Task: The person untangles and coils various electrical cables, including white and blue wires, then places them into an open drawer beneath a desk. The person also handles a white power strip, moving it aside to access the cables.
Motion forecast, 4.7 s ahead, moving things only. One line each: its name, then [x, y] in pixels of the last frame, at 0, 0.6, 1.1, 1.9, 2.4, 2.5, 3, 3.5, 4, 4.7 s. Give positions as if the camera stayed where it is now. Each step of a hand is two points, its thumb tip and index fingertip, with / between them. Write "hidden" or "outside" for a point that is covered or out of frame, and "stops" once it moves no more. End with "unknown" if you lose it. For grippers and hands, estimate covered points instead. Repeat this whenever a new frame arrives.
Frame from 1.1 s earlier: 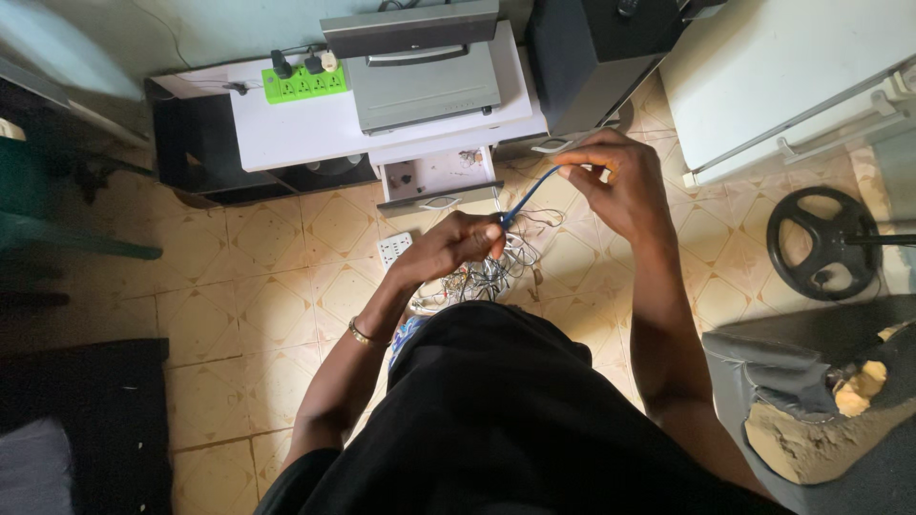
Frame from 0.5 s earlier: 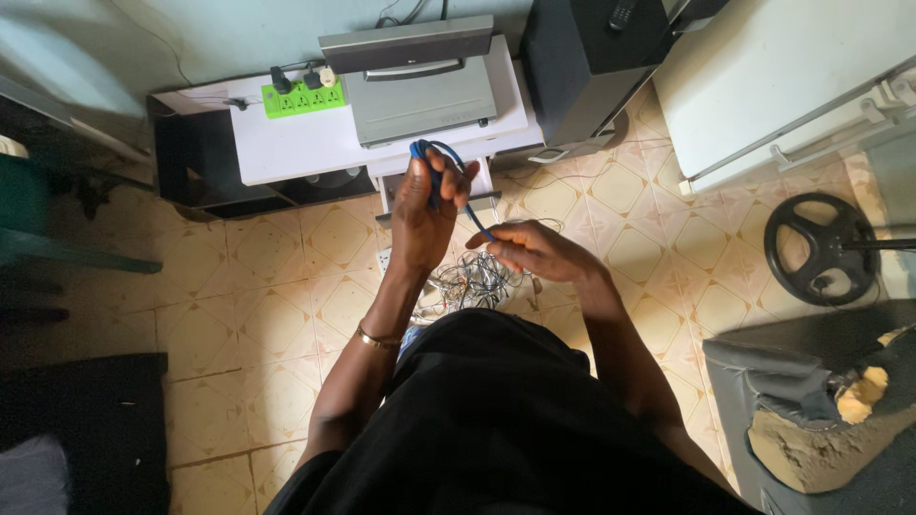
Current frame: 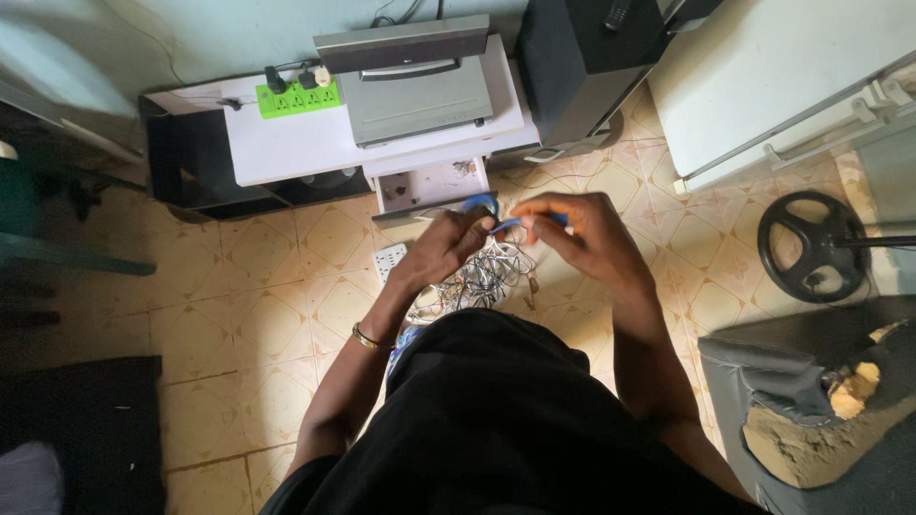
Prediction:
blue cable: [491, 215] [502, 247] [491, 229] [502, 212] [506, 236] [505, 230] [498, 226] [500, 216] [492, 204] [497, 192]
left hand: [489, 222]/[492, 242] [463, 225]/[473, 270] [455, 193]/[473, 229] [477, 196]/[492, 203] [498, 212]/[502, 212] [495, 203]/[494, 217] [482, 190]/[485, 221] [489, 196]/[498, 181] [476, 187]/[486, 181] [469, 182]/[484, 171]
right hand: [529, 225]/[516, 211] [536, 230]/[513, 212] [514, 198]/[503, 188] [509, 220]/[510, 181] [511, 223]/[508, 199] [512, 222]/[508, 195] [500, 223]/[503, 200] [522, 195]/[523, 182] [520, 190]/[521, 165] [537, 178]/[536, 156]

